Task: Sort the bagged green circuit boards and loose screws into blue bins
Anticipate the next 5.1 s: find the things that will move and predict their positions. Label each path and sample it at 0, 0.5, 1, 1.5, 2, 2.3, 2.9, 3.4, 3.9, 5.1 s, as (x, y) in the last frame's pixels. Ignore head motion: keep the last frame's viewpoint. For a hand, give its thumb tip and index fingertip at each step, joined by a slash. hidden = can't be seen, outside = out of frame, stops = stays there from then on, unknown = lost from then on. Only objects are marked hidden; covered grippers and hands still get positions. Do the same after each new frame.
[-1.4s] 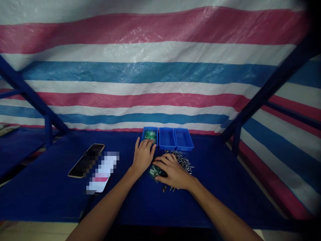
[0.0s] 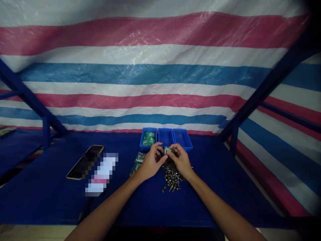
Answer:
left hand: (165, 156)/(163, 144) (164, 153)/(163, 155) (164, 152)/(164, 154) (164, 152)/(163, 152) (164, 152)/(163, 153) (165, 152)/(162, 155) (164, 152)/(161, 156) (164, 152)/(163, 151) (163, 151)/(162, 152) (164, 152)/(161, 154)

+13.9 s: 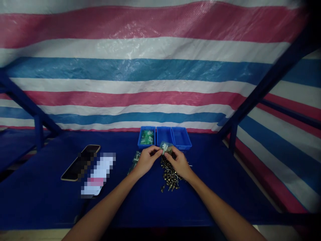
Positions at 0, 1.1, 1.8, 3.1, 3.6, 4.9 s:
right hand: (165, 153)/(164, 152) (165, 153)/(163, 151) (165, 154)/(165, 154) (166, 154)/(165, 155) (166, 152)/(169, 157) (167, 152)/(168, 155)

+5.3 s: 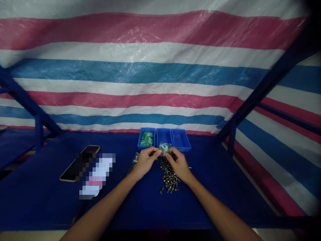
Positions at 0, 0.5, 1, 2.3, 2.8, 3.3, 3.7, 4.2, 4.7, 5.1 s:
left hand: (161, 151)/(161, 154) (159, 149)/(161, 156) (162, 152)/(162, 152) (160, 150)/(160, 145) (162, 152)/(160, 155) (159, 150)/(158, 153) (160, 150)/(158, 153) (159, 149)/(157, 154) stops
right hand: (166, 154)/(168, 158) (169, 151)/(170, 156) (167, 152)/(168, 157) (167, 151)/(169, 149) (166, 153)/(166, 154) (165, 153)/(168, 158) (165, 153)/(168, 158) (165, 153)/(167, 157) (166, 153)/(167, 157) (167, 152)/(166, 154)

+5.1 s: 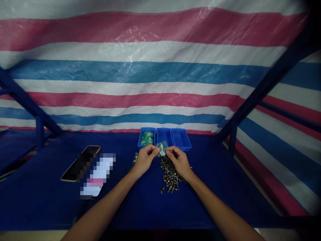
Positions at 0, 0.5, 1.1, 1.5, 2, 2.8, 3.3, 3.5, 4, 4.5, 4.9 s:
bagged green circuit board: (162, 148) (164, 148) (163, 151) (163, 151) (146, 139) stops
bunch of bagged green circuit boards: (135, 159) (135, 159) (135, 159) (135, 159) (135, 159) (135, 159) (135, 159) (135, 159) (139, 165) (154, 167) (162, 159)
left hand: (160, 148)/(157, 154) (160, 148)/(160, 151) (161, 149)/(159, 144) (161, 149)/(160, 150) (140, 137)/(138, 134) (152, 145)/(153, 141) (151, 145)/(153, 143) (152, 145)/(153, 141) (142, 174)/(140, 159) (151, 174)/(156, 163) (165, 151)/(162, 154)
right hand: (168, 151)/(167, 152) (168, 150)/(167, 148) (167, 151)/(168, 147) (169, 150)/(169, 145) (170, 149)/(169, 145) (169, 149)/(167, 149) (167, 152)/(165, 153) (167, 151)/(165, 153) (167, 152)/(165, 153) (166, 153)/(163, 154) (167, 151)/(164, 151)

